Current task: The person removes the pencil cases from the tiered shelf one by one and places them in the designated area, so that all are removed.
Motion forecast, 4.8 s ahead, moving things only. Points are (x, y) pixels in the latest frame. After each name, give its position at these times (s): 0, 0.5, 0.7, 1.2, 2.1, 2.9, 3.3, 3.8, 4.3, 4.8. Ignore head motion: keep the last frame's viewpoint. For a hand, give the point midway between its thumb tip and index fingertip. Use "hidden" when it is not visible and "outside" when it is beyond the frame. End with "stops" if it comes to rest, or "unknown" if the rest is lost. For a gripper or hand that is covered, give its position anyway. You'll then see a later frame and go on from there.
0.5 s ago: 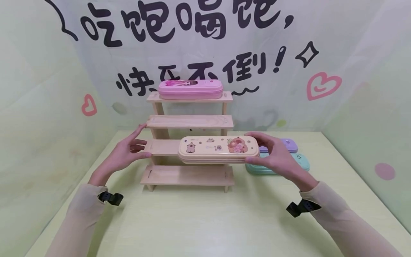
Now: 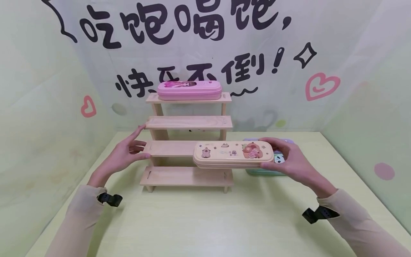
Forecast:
cream pencil case with cartoon prints: (233, 153) (256, 158) (267, 158) (286, 166) (288, 183) stops
right hand: (260, 153) (284, 158) (296, 160) (316, 168) (317, 181) (315, 183) stops

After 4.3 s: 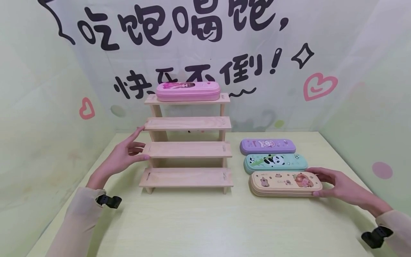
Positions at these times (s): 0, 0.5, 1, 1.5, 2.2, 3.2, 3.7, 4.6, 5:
right hand: (311, 182) (311, 182) (309, 180) (309, 179) (311, 177) (270, 147) (251, 132) (232, 111) (228, 103)

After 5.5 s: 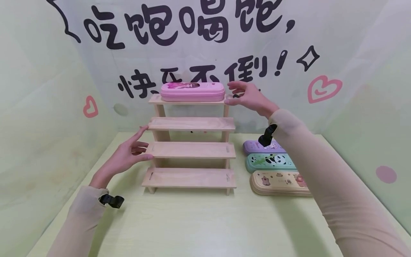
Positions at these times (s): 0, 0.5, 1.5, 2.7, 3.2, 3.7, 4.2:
pink pencil case with girl picture: (193, 91) (192, 92) (193, 92) (194, 93) (195, 100) (203, 113) (213, 125)
right hand: (227, 92) (217, 88) (216, 89) (218, 90) (219, 99) (229, 110) (239, 124)

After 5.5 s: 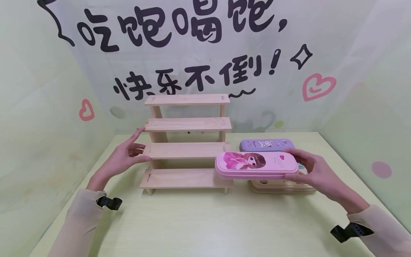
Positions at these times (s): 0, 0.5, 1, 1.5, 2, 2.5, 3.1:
pink pencil case with girl picture: (256, 165) (273, 179) (287, 194) (294, 202) (296, 204) stops
right hand: (286, 164) (302, 178) (317, 192) (325, 199) (327, 201) (325, 203) (325, 204)

